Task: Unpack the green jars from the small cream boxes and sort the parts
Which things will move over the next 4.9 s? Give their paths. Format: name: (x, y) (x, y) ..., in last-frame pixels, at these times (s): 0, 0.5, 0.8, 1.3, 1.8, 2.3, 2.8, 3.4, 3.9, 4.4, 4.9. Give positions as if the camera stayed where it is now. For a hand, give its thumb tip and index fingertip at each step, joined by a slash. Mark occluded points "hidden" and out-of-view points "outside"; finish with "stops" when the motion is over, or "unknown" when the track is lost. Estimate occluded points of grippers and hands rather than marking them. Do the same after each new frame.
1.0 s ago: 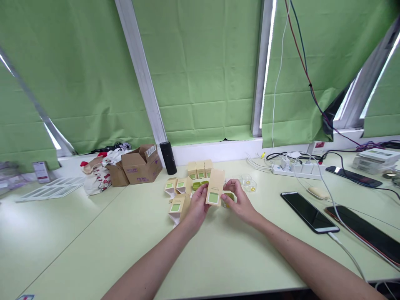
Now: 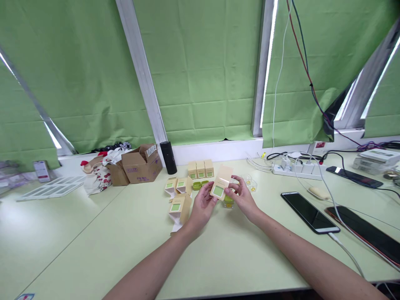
small cream box with green label: (220, 186) (220, 188) (220, 189) (219, 188) (219, 190) (221, 191) (219, 192) (219, 192) (222, 196) (222, 193) (165, 180)
left hand: (219, 196)/(215, 183) (219, 197)/(215, 184) (216, 206)/(215, 183) (219, 197)/(215, 185) (216, 194)/(214, 186) (223, 201)/(215, 186) (217, 194)/(211, 187) (217, 194)/(214, 190) (205, 196)/(212, 196) (209, 194)/(213, 193) (158, 180)/(155, 188)
right hand: (225, 188)/(231, 178) (224, 190)/(226, 183) (227, 187)/(225, 184) (225, 188)/(226, 184) (224, 188)/(224, 182) (225, 187)/(225, 182) (224, 190)/(225, 191) (225, 189)/(229, 194) (228, 196)/(228, 186) (230, 193)/(230, 186) (231, 188)/(229, 186)

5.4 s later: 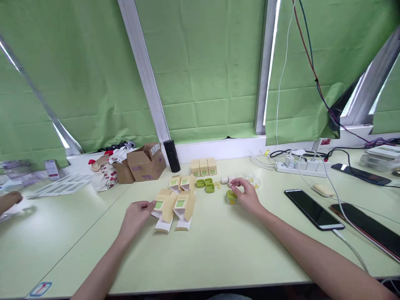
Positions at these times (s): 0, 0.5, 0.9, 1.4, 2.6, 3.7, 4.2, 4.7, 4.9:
small cream box with green label: (164, 208) (170, 208) (174, 204) (170, 204) stops
green jar base: (231, 197) (231, 197) (231, 197) (232, 195) (226, 187) (224, 186) (221, 190) stops
clear plastic jar lid: (231, 202) (231, 202) (231, 202) (231, 201) (227, 192) (230, 189) (226, 190) stops
left hand: (157, 201)/(151, 215) (166, 202)/(163, 213) (177, 198)/(177, 195) (218, 199)/(223, 193) (217, 193)/(217, 182) (219, 188)/(217, 184) (218, 188)/(217, 187) (216, 187)/(215, 188) (215, 189)/(216, 191)
right hand: (233, 186)/(231, 185) (232, 187)/(230, 186) (232, 187)/(230, 186) (239, 190)/(232, 184) (232, 188)/(228, 182) (227, 190)/(233, 176) (223, 198)/(228, 179) (223, 202)/(224, 182) (224, 204)/(223, 184)

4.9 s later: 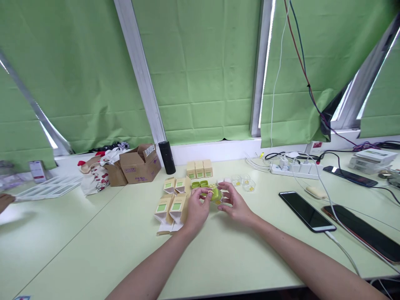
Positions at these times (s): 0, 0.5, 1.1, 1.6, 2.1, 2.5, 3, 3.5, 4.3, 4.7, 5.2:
green jar base: (215, 194) (218, 199) (209, 190) (210, 195) (211, 196) (210, 197) (210, 196) (211, 196) (220, 190) stops
clear plastic jar lid: (222, 194) (223, 195) (222, 191) (233, 177) (245, 186) (244, 187) (244, 183) (251, 187) stops
white jar insert: hidden hidden (213, 197) (215, 196) (216, 198) (215, 198) (215, 196) (216, 196) (225, 189) stops
left hand: (210, 192)/(211, 194) (211, 196)/(213, 199) (204, 187)/(203, 190) (209, 189)/(206, 196) (210, 190)/(206, 196) (210, 190)/(207, 196) (210, 192)/(208, 196) (210, 197)/(210, 196) (206, 188)/(208, 197) (208, 189)/(209, 197) (210, 190)/(209, 197)
right hand: (219, 208)/(219, 187) (218, 206)/(217, 189) (225, 199)/(222, 183) (239, 182)/(235, 183) (244, 187)/(242, 189) (245, 188)/(243, 189) (242, 185)/(238, 178) (224, 201)/(214, 193) (224, 190)/(222, 188) (226, 189)/(223, 191) (227, 189)/(224, 190)

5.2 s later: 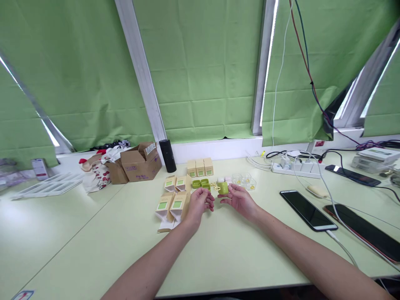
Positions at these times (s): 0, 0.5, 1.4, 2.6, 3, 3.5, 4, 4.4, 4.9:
green jar base: (223, 189) (219, 189) (220, 192) (215, 194) stops
white jar insert: (225, 187) (224, 187) (222, 194) (220, 196) (218, 195) (220, 194) (220, 195) (221, 192) (221, 191)
left hand: (210, 188)/(209, 195) (212, 188)/(209, 187) (221, 195)/(220, 186) (218, 197)/(219, 189) (215, 197)/(220, 191) (215, 196)/(218, 189) (218, 201)/(219, 189) (219, 199)/(219, 188) (221, 198)/(219, 187)
right hand: (227, 187)/(225, 188) (223, 192)/(225, 186) (222, 200)/(221, 188) (220, 199)/(214, 191) (222, 199)/(214, 191) (221, 198)/(215, 191) (222, 200)/(215, 189) (223, 196)/(217, 190) (222, 193)/(218, 190)

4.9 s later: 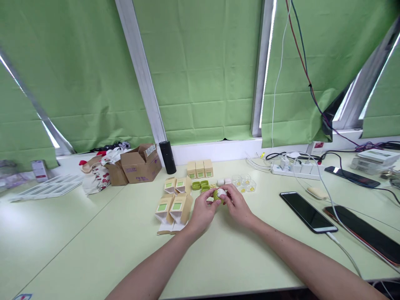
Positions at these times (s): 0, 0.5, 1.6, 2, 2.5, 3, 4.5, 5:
green jar base: (217, 196) (216, 193) (214, 192) (212, 191) (208, 188) (207, 188) (211, 190) (216, 193)
white jar insert: (221, 193) (232, 183) (233, 183) (231, 184) (222, 184) (219, 187) (220, 189) hidden
left hand: (221, 200)/(219, 189) (217, 197)/(214, 187) (216, 196)/(212, 186) (215, 195)/(210, 185) (209, 193)/(204, 183) (209, 194)/(204, 183) (214, 196)/(208, 186) (221, 199)/(212, 192)
right hand: (222, 195)/(218, 192) (236, 179)/(229, 183) (231, 185)/(230, 179) (227, 189)/(233, 178) (226, 188)/(218, 180) (224, 191)/(219, 188) (218, 200)/(215, 186) (221, 201)/(218, 187)

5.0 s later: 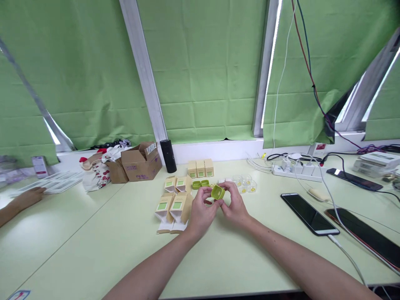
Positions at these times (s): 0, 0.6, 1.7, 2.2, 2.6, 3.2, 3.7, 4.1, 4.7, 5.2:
left hand: (222, 199)/(214, 192) (216, 193)/(211, 193) (215, 196)/(215, 190) (213, 195)/(215, 192) (213, 196)/(215, 195) (213, 197)/(215, 197) (214, 196)/(215, 196) (214, 197)/(212, 187) stops

